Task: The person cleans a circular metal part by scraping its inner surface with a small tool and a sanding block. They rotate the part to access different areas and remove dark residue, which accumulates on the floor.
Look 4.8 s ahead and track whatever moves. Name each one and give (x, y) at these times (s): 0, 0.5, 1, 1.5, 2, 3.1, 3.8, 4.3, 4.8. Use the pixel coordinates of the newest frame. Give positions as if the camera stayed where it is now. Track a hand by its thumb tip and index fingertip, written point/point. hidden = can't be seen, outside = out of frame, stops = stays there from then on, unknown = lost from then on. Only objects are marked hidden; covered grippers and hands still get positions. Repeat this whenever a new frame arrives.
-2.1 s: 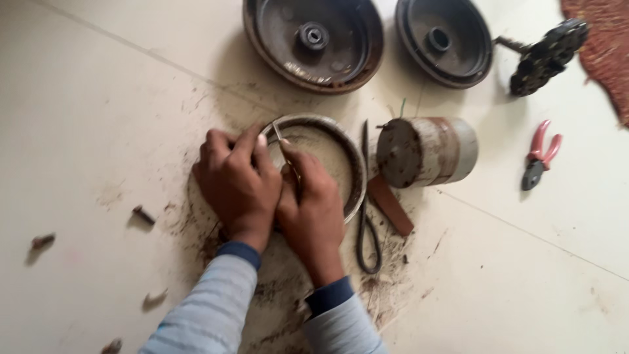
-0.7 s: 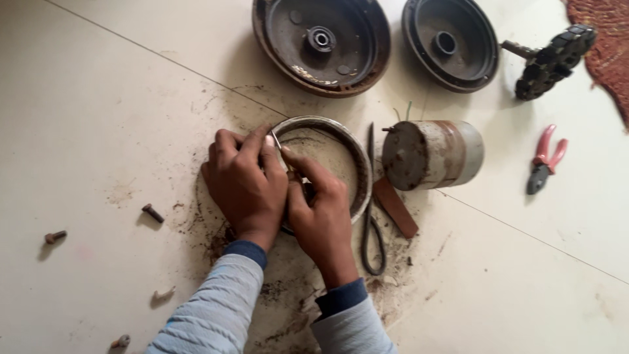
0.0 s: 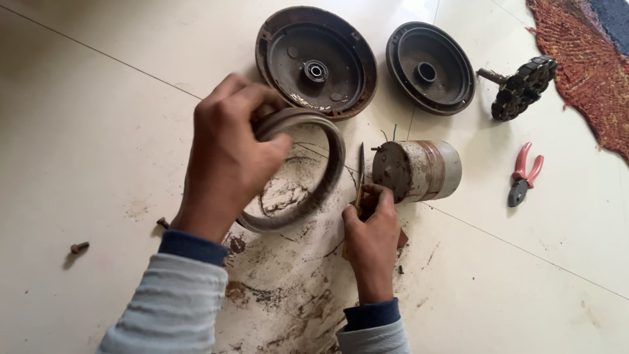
rusty metal rotor ring: (288, 170) (291, 144) (286, 146) (293, 164) (287, 166) (270, 157) (265, 173) (257, 171) (265, 147)
small yellow screwdriver: (359, 197) (335, 193) (335, 197) (336, 202) hidden hidden hidden (335, 183) (333, 183)
left hand: (273, 132)/(277, 113) (288, 132)/(291, 111) (209, 113)/(230, 141) (218, 131)/(235, 149) (213, 136)/(225, 153) (176, 80)/(203, 139) (211, 116)/(219, 151) (202, 115)/(214, 142) (259, 90)/(243, 120)
right hand: (351, 206)/(368, 188) (330, 203)/(340, 187) (333, 166)/(342, 133) (344, 167)/(351, 140) (345, 179)/(347, 147) (328, 179)/(348, 143) (325, 179)/(326, 161) (333, 181)/(340, 172) (330, 193)/(333, 181)

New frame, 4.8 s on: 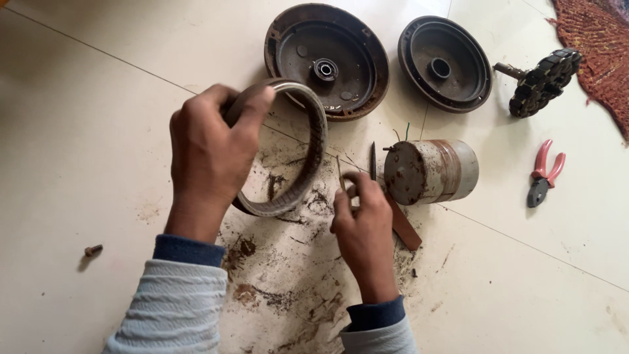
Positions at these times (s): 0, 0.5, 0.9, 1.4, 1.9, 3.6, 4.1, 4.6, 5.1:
rusty metal rotor ring: (274, 148) (272, 127) (280, 128) (279, 129) (277, 128) hidden hidden (275, 113) (278, 112)
small yellow screwdriver: (343, 183) (311, 179) hidden hidden hidden (320, 168) hidden hidden hidden
left hand: (268, 90)/(252, 121) (308, 74)/(277, 76) (322, 70)/(294, 66) (318, 73)/(288, 65) (317, 72)/(289, 60) unknown
right hand: (340, 193)/(343, 181) (308, 187)/(307, 158) (308, 183)/(303, 161) (306, 188)/(296, 172) (312, 190)/(301, 165) (317, 174)/(320, 159) (319, 171)/(317, 143) (320, 177)/(312, 153) (320, 174)/(313, 151)

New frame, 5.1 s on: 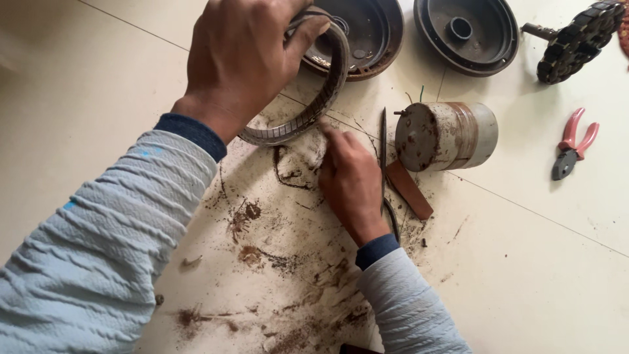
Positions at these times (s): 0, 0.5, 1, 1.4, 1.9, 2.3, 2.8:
left hand: (322, 26)/(300, 5) (324, 27)/(301, 6) (325, 27)/(303, 3) (323, 27)/(300, 7) (321, 25)/(300, 6) (319, 23)/(295, 4) (297, 16)/(277, 6)
right hand: (330, 146)/(323, 123) (327, 145)/(319, 121) (331, 148)/(324, 125) (327, 145)/(317, 119) (323, 151)/(311, 127) (327, 152)/(318, 126) (336, 146)/(332, 127)

